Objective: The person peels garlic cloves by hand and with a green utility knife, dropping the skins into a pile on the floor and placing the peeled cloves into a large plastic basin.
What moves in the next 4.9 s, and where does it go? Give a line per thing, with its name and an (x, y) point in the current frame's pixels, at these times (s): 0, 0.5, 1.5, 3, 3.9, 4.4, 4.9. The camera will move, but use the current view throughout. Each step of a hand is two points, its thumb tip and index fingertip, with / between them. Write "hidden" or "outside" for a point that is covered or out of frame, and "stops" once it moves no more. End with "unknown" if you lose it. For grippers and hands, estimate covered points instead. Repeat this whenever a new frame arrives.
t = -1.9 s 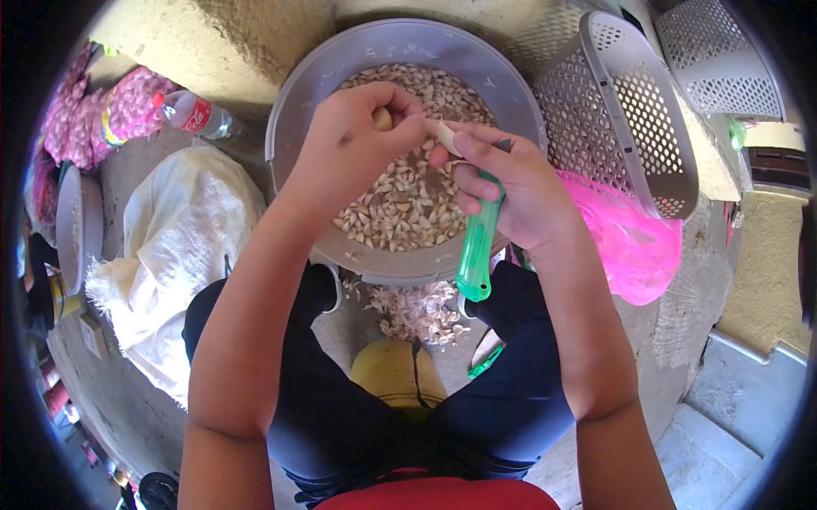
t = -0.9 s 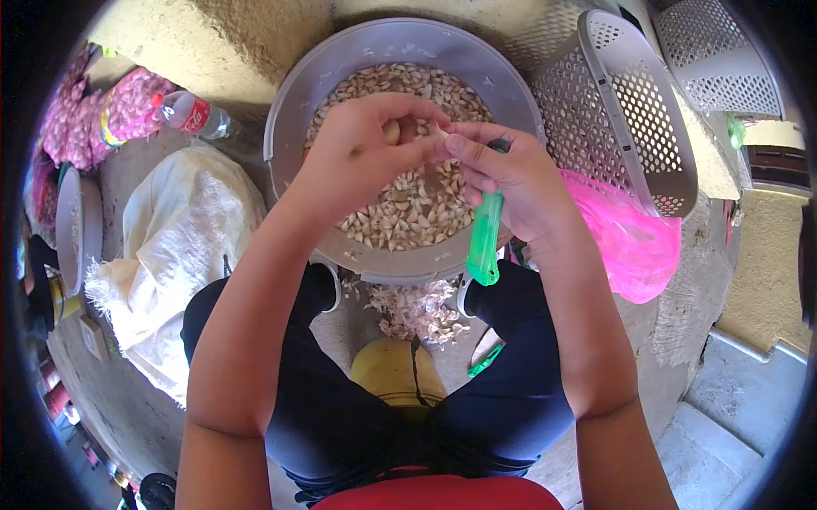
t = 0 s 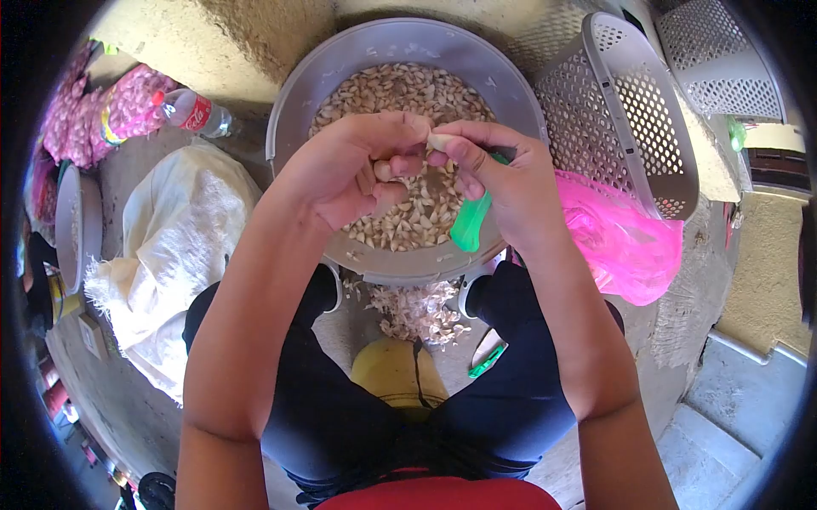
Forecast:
green utility knife: (474, 212) (477, 207) (464, 226) (485, 221) (499, 225) (492, 231) (492, 221)
garlic clove: (439, 142) (439, 125) (449, 136) (440, 136) (451, 144) (446, 149) (455, 142)
handful of garlic cloves: (383, 170) (375, 159) hidden (390, 130) (395, 137) hidden hidden
left hand: (422, 120)/(431, 132) (411, 112)/(416, 118) (437, 148)/(428, 141) (432, 132)/(424, 129) (427, 145)/(427, 131) (434, 161)/(430, 149) (441, 151)/(434, 143)
right hand: (448, 143)/(435, 134) (447, 128)/(436, 121) (453, 135)/(436, 131) (440, 156)/(444, 140) (454, 147)/(449, 140) (451, 149)/(449, 142) (464, 133)/(451, 128)

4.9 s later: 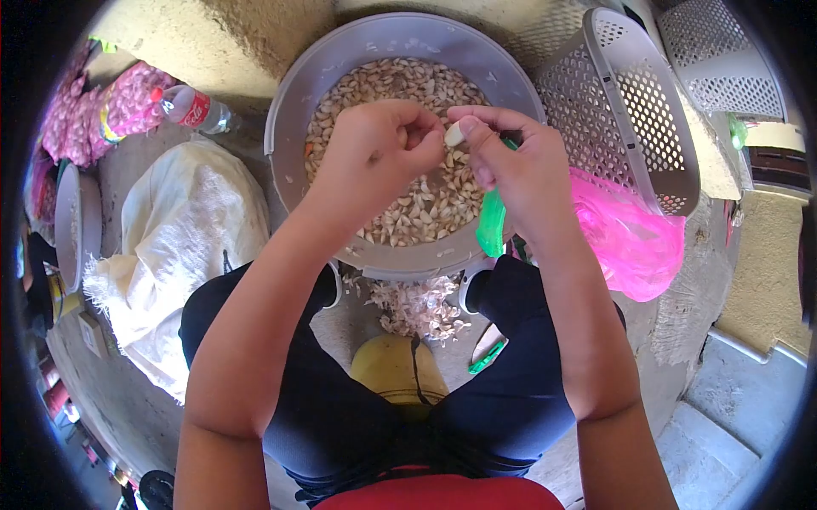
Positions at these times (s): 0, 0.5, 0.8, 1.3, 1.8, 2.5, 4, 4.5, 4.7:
garlic clove: (454, 134) (448, 143) (443, 148) (444, 145) (445, 138) (451, 133) stops
handful of garlic cloves: hidden hidden hidden hidden (377, 114) (387, 118) (379, 112) (390, 123) (399, 118)
left hand: (441, 143)/(433, 135) (439, 157)/(429, 144) (436, 159)/(422, 153) (431, 138)/(430, 144) (418, 114)/(412, 119) (438, 125)/(430, 118) (426, 118)/(418, 117) (438, 123)/(430, 129) (435, 117)/(435, 130)
right hand: (464, 124)/(451, 120) (455, 137)/(453, 128) (449, 140)/(447, 130) (452, 138)/(442, 119) (438, 146)/(433, 144) (455, 135)/(440, 144) (457, 137)/(443, 147) (458, 135)/(448, 138) (458, 128)/(446, 127)

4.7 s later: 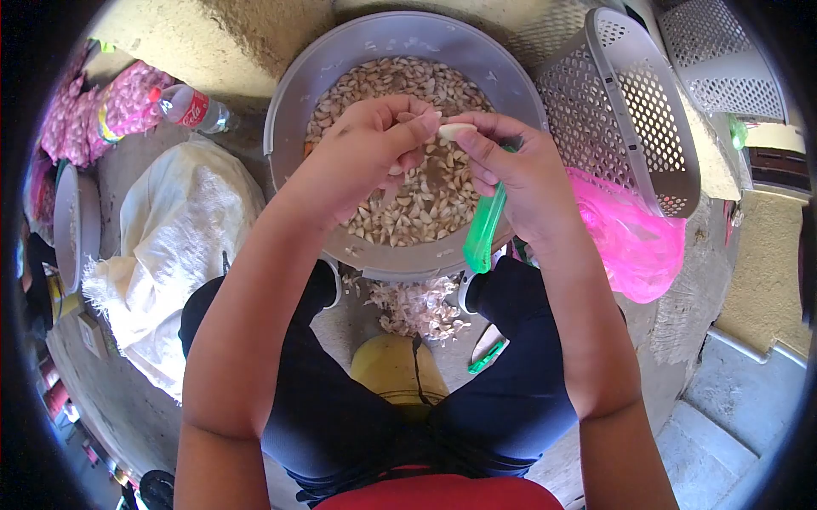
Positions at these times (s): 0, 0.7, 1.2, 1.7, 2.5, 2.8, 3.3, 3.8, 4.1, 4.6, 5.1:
green utility knife: (486, 219) (487, 219) (489, 222) (500, 222) (492, 229) (535, 202) (528, 246) (527, 248) (517, 250) (495, 254) (485, 217)
garlic clove: (456, 131) (455, 125) (457, 127) (473, 127) (473, 127) (531, 104) hidden hidden hidden hidden hidden
garlic clove: hidden hidden hidden hidden hidden hidden hidden hidden (370, 138) (392, 150) (439, 116)
handful of garlic cloves: (401, 120) hidden hidden hidden (401, 135) hidden hidden hidden (355, 134) (377, 164) (386, 130)
piece of garlic skin: hidden hidden (441, 119) (427, 97) (454, 117) (448, 164) (466, 180) (467, 194) hidden hidden hidden
left hand: (437, 119)/(437, 132) (453, 129)/(451, 136) (431, 102)/(431, 114) (404, 82)/(404, 92) (443, 145)/(440, 139) (444, 162)/(440, 156) (461, 192)/(466, 175) (436, 149)/(422, 121) (364, 103)/(376, 96) (391, 122)/(403, 115) (401, 91)/(412, 101)
right hand: (461, 131)/(448, 129) (449, 133)/(449, 128) (454, 138)/(449, 125) (481, 123)/(463, 121) (481, 123)/(465, 127) (543, 104)/(529, 104) (473, 160)/(456, 157) (452, 192)/(447, 193) (421, 331)/(406, 321) (430, 167)/(429, 145) (466, 116)/(452, 115)

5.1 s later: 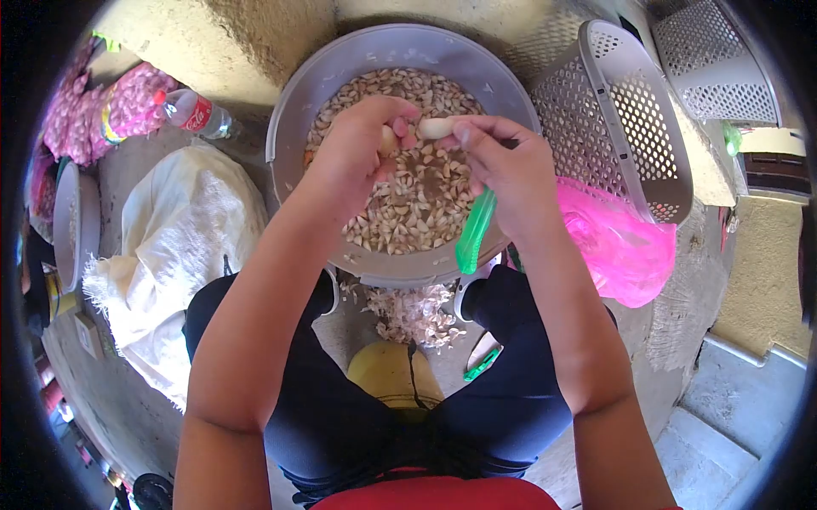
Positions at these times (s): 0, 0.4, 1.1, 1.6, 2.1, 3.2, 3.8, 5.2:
green utility knife: (479, 222) (489, 218) (489, 223) (503, 218) (524, 222) (492, 242) (491, 241) (498, 241)
garlic clove: (437, 127) (459, 135) (455, 137) (460, 158) (453, 156) (456, 144) (453, 151) (466, 142)
handful of garlic cloves: (387, 140) (415, 171) (408, 165) hidden hidden hidden hidden hidden
left hand: (401, 104)/(411, 113) (448, 126)/(449, 156) (447, 110)/(456, 145) (453, 145)/(465, 163) (449, 147)/(466, 151) (444, 132)/(452, 131) (445, 145)/(439, 145) (445, 154)/(439, 152)
right hand: (461, 128)/(448, 127) (473, 130)/(469, 127) (477, 133)/(465, 133) (489, 126)/(482, 125) (503, 130)/(494, 130) (459, 158)/(458, 147) (455, 165)/(456, 156) (477, 144)/(461, 143)

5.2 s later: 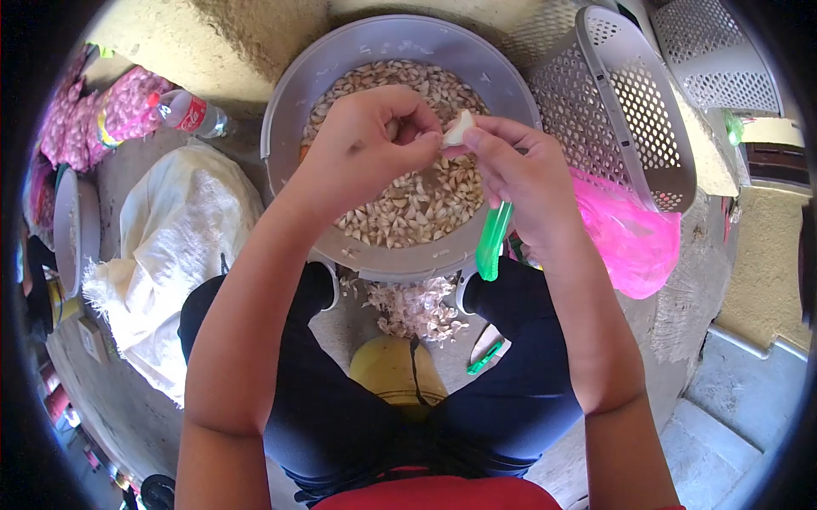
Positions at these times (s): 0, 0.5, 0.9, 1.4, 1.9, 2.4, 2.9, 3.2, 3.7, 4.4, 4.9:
green utility knife: (494, 232) (484, 229) (477, 227) (488, 220) (476, 233) (481, 229) (492, 228) (479, 235) (479, 228) (486, 224) (485, 239)
garlic clove: (458, 129) (455, 129) (459, 137) (465, 131) (457, 144) (447, 143) (446, 145) (475, 125) (462, 125) (445, 139) (444, 163)
handful of garlic cloves: hidden hidden hidden hidden hidden hidden hidden (379, 117) (390, 130) stops
left hand: (436, 142)/(430, 140) (436, 130)/(430, 132) (427, 122)/(423, 124) (462, 149)/(443, 128) (443, 140)/(437, 135) (427, 106)/(422, 106) (436, 148)/(444, 125) (424, 130)/(429, 109) (437, 147)/(435, 133) (427, 138)/(416, 131) (425, 136)/(417, 128)
right hand: (470, 130)/(453, 131) (458, 131)/(443, 131) (459, 133)/(456, 121) (471, 128)/(473, 118) (463, 130)/(453, 129) (437, 156)/(438, 136) (451, 149)/(443, 148) (489, 114)/(458, 122) (482, 121)/(461, 127) (448, 142)/(448, 135) (440, 174)/(436, 157)

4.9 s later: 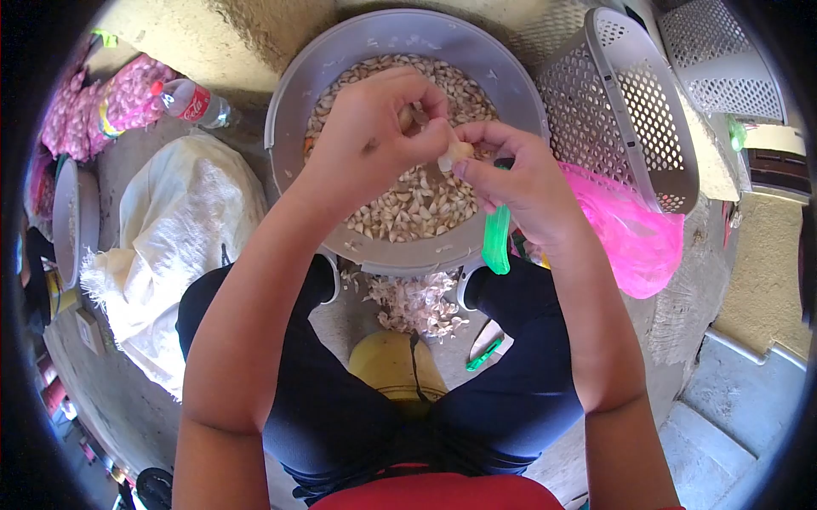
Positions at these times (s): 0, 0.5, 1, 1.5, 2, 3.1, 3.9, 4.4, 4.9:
green utility knife: (497, 232) (539, 240) (562, 209) (539, 271) (522, 308) (448, 417) (448, 442) (441, 429) (420, 422)
garlic clove: (458, 154) (470, 177) hidden hidden hidden hidden hidden hidden hidden
garlic clove: hidden hidden hidden hidden (372, 160) (415, 364) (406, 398) (411, 391) (410, 383)
handful of garlic cloves: (407, 119) (379, 96) (368, 123) (357, 150) (348, 176) hidden hidden hidden hidden
piece of garlic skin: (446, 161) (440, 110) (463, 125) (454, 167) hidden hidden hidden hidden hidden
left hand: (440, 127)/(432, 118) (422, 97)/(412, 97) (448, 111)/(437, 104) (446, 161)/(446, 154) (368, 143)/(390, 127) (400, 366)/(390, 353) (412, 410)/(402, 389) (412, 407)/(411, 387) (403, 391)/(411, 365)
right hand: (454, 165)/(449, 149) (474, 177)/(465, 161) (531, 117)/(531, 90) (457, 169)/(455, 149) (425, 330)/(436, 319) (430, 366)/(426, 355) (418, 402)/(423, 386) (423, 389)/(424, 378) (440, 376)/(435, 375)

